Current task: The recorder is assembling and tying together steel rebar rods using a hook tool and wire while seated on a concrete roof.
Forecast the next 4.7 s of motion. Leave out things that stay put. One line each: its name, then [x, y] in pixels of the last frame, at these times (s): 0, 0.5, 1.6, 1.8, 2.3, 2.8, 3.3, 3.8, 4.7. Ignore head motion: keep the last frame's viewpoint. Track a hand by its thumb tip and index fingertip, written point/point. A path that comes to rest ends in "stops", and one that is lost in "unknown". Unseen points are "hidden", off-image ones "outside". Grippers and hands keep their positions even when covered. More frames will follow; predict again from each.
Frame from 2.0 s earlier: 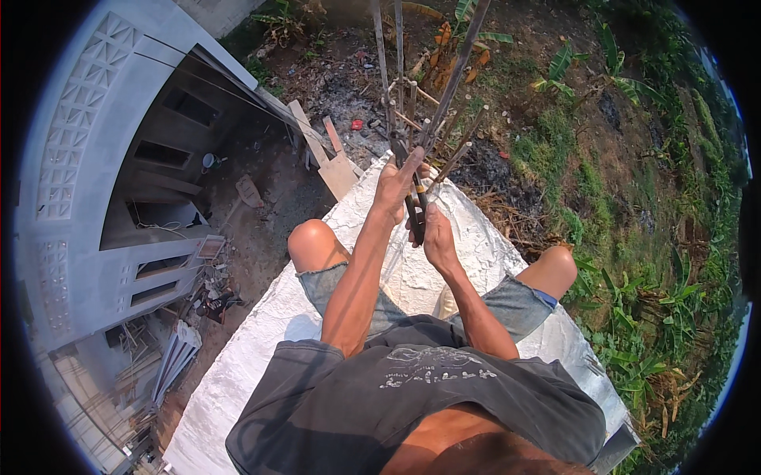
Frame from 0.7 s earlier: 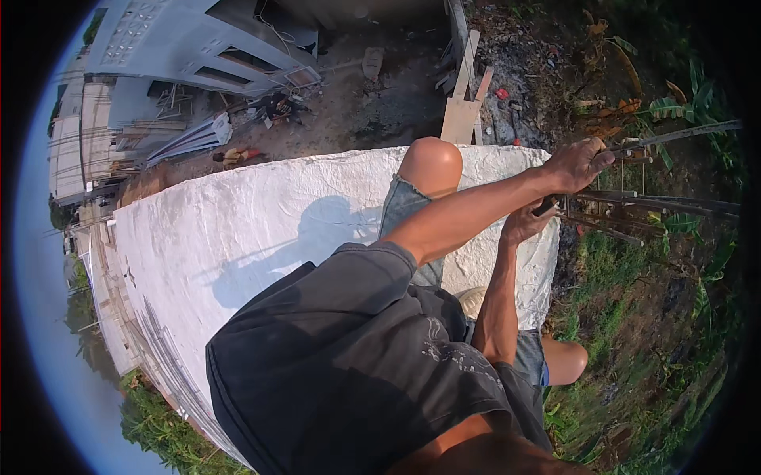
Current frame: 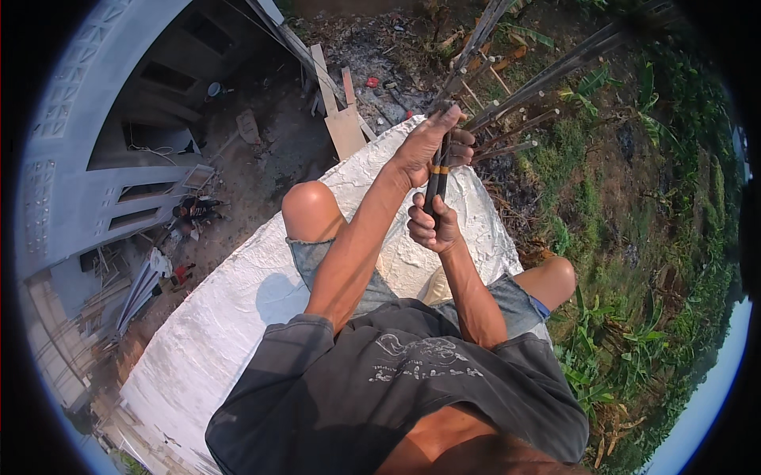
black-handled pincers with yellow bands: [438, 172] [442, 164] [450, 178] [452, 170] [464, 175] [445, 170] [442, 179] [420, 209] [412, 238]
left hand: [453, 110]/[461, 125] [441, 117]/[440, 120] [459, 127]/[457, 146] [460, 128]/[457, 139] [471, 124]/[469, 144] [462, 133]/[463, 146] [435, 139]/[444, 144] [395, 161]/[392, 164] [407, 170]/[412, 169]
right hand: [440, 196]/[418, 202] [455, 188]/[415, 194] [464, 195]/[438, 193] [467, 199]/[449, 196] [478, 199]/[451, 200] [445, 196]/[425, 199] [444, 206]/[432, 211] [423, 237]/[418, 222] [431, 211]/[422, 202]

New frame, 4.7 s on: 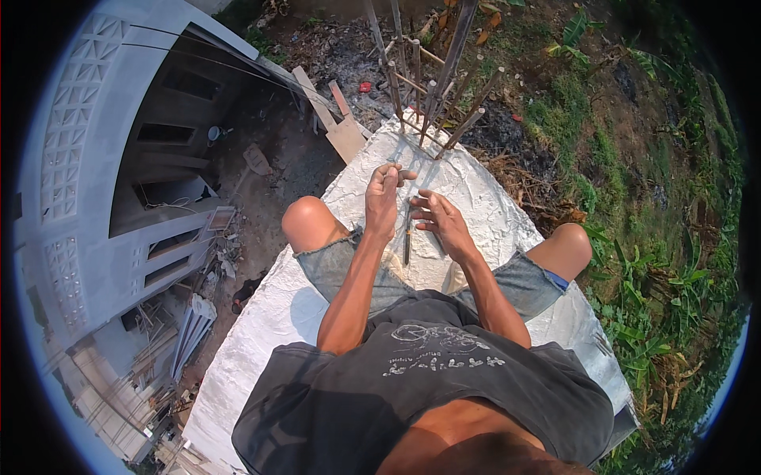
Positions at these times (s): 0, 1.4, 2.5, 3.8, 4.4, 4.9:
thin piece of tie wire: [401, 176] [395, 178] [440, 140] [427, 128] stops
left hand: [394, 168]/[401, 166] [378, 145]/[388, 147] [433, 113]/[432, 102] [415, 136]/[416, 128] [428, 147]/[429, 136] [449, 147]/[450, 128]
right hand: [430, 202]/[422, 195] [410, 201]/[408, 189] [450, 161]/[456, 141] [446, 128]/[440, 119] [443, 127]/[439, 116] [442, 139]/[438, 120]

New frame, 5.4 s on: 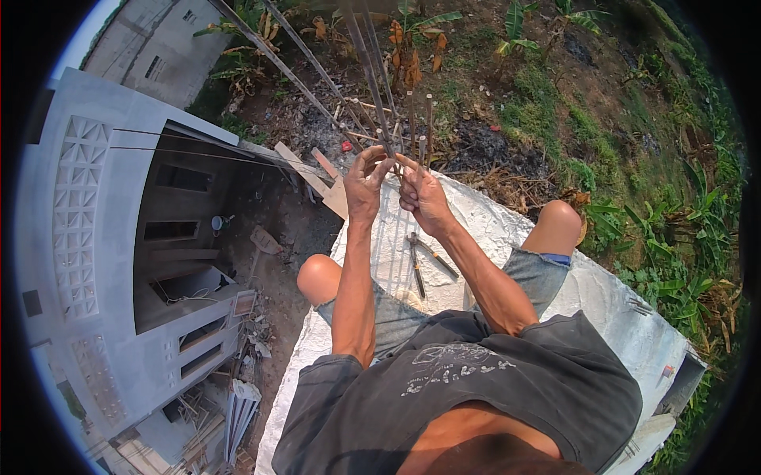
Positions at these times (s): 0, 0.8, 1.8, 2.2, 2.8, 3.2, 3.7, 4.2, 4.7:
thin piece of tie wire: [395, 164] [400, 162] [397, 148] [391, 146] [391, 153] [391, 156] [391, 172] [397, 165] [397, 169]
left hand: [393, 160]/[383, 147] [401, 145]/[388, 146] [396, 150]/[392, 141] [387, 149]/[391, 128] [389, 136]/[398, 138] [377, 156]/[389, 149] [374, 169]/[379, 155] [384, 154]/[393, 146] [400, 156]/[396, 149]
right hand: [409, 168]/[395, 158] [407, 168]/[396, 162] [405, 176]/[406, 142] [403, 173]/[396, 143] [400, 171]/[395, 141] [400, 173]/[400, 150] [403, 181]/[396, 170] [409, 175]/[401, 167] [399, 180]/[407, 172]

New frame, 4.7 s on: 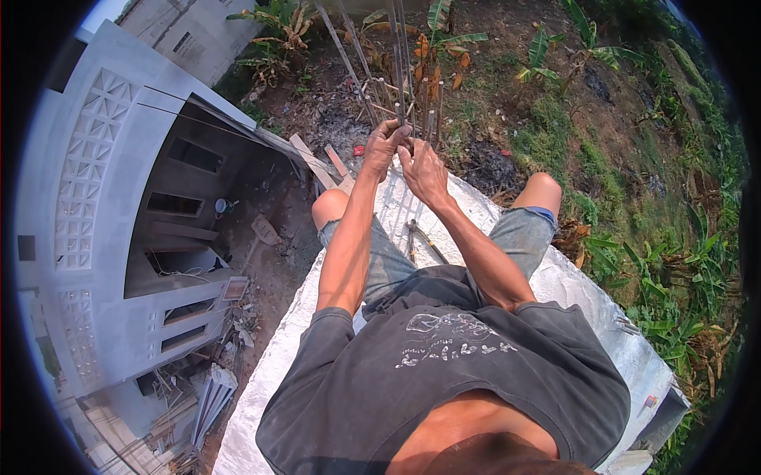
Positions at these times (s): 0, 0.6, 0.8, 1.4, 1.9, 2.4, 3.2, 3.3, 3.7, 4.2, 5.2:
black-handled pincers with yellow bands: [420, 243] [420, 243] [420, 243] [420, 243] [421, 244] [415, 247] [432, 182] [432, 178] [432, 174] [428, 170] [424, 172]
left hand: [407, 125]/[404, 123] [400, 125]/[407, 126] [402, 128]/[407, 128] [394, 135]/[399, 136] [393, 136]/[396, 136] [387, 132]/[391, 132] [400, 128]/[405, 129] [402, 129]/[406, 130] [398, 127]/[404, 128] [389, 124]/[402, 130] [419, 143]/[426, 161]
right hand: [403, 145]/[411, 143] [412, 132]/[406, 133] [421, 164]/[415, 170] [413, 267]/[426, 243] [408, 270]/[417, 240] [412, 253]/[408, 247] [437, 214]/[437, 180] [436, 211]/[437, 175] [435, 208]/[432, 169] [425, 193]/[429, 160] [430, 211]/[436, 195]

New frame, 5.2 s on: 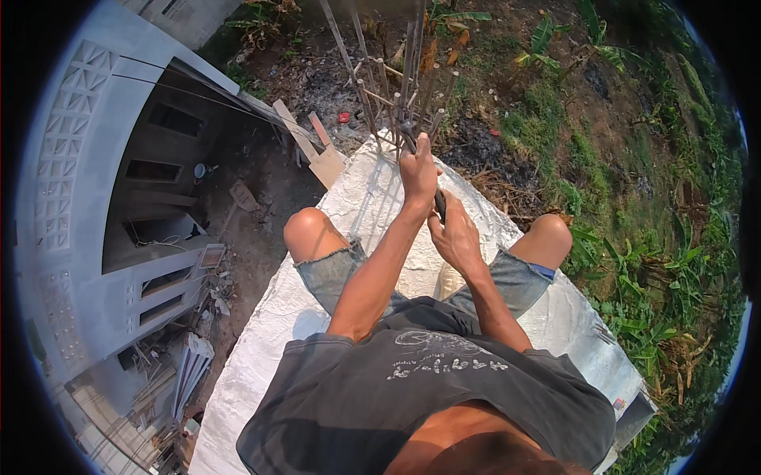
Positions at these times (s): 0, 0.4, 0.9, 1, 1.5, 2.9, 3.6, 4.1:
black-handled pincers with yellow bands: [428, 182] [431, 177] [433, 184] [434, 189] [434, 186] [434, 194] [417, 197] [419, 200]
left hand: [421, 138]/[427, 159] [438, 147]/[431, 152] [435, 143]/[438, 160] [434, 146]/[438, 166] [441, 156]/[444, 166] [434, 155]/[439, 171] [417, 156]/[423, 168] [413, 162]/[416, 164]
right hand: [426, 217]/[434, 197] [429, 202]/[434, 186] [441, 211]/[426, 220] [433, 221]/[427, 220] [447, 209]/[432, 225] [457, 199]/[429, 217] [442, 211]/[410, 226] [440, 214]/[412, 222]

